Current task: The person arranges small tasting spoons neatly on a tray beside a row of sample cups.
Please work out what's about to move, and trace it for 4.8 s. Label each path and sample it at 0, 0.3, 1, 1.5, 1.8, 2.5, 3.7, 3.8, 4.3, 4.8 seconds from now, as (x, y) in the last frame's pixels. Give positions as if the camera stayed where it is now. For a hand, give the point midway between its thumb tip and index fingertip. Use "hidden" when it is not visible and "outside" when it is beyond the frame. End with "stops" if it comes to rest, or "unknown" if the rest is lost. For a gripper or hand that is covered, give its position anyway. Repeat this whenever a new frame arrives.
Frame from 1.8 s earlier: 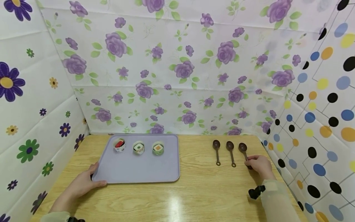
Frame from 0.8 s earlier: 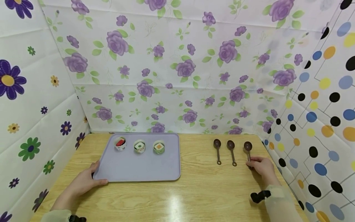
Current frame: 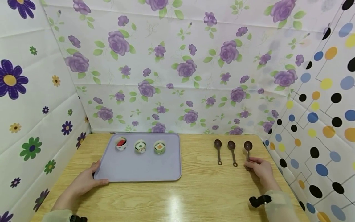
brown tasting spoon: (248, 154) (245, 152) (230, 149) (219, 149) (216, 149) (203, 151) (183, 151) (182, 151) (177, 150) (174, 148)
right hand: (243, 159) (239, 157) (225, 153) (215, 154) (211, 154) (199, 156) (180, 157) (179, 157) (174, 155) (171, 154)

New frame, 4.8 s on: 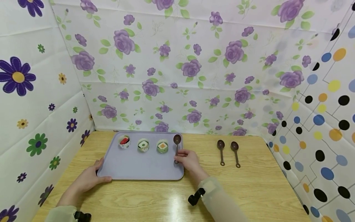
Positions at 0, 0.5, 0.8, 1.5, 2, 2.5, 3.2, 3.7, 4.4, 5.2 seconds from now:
right hand: (174, 153) (172, 152) (172, 153) (171, 154) (171, 155) (171, 156) (171, 157) (173, 156) (174, 153) (184, 150)

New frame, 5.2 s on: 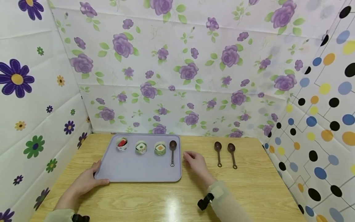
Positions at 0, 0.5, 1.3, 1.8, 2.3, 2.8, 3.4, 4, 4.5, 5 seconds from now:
right hand: (182, 151) (198, 150) (230, 150) (234, 155) (233, 155) (232, 155) (230, 156) stops

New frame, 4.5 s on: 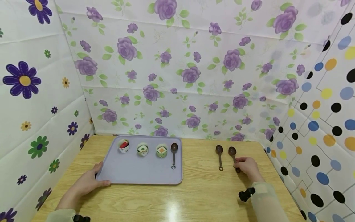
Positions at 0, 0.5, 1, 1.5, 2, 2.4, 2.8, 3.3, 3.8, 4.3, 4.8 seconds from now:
brown tasting spoon: (234, 158) (234, 158) (237, 158) (231, 153) (224, 153) (217, 153) (211, 154) (206, 156) (201, 157) (193, 157) (181, 157)
right hand: (231, 161) (231, 161) (232, 160) (227, 156) (219, 155) (213, 155) (208, 156) (202, 158) (198, 159) (190, 160) (178, 161)

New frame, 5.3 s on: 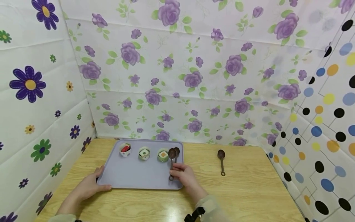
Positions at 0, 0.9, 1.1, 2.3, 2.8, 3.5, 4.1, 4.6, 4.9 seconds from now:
brown tasting spoon: (171, 163) (156, 161) (154, 160) stops
right hand: (169, 166) (153, 164) (151, 163) (150, 161) (150, 162) (150, 162) (173, 155) (211, 151) (221, 153)

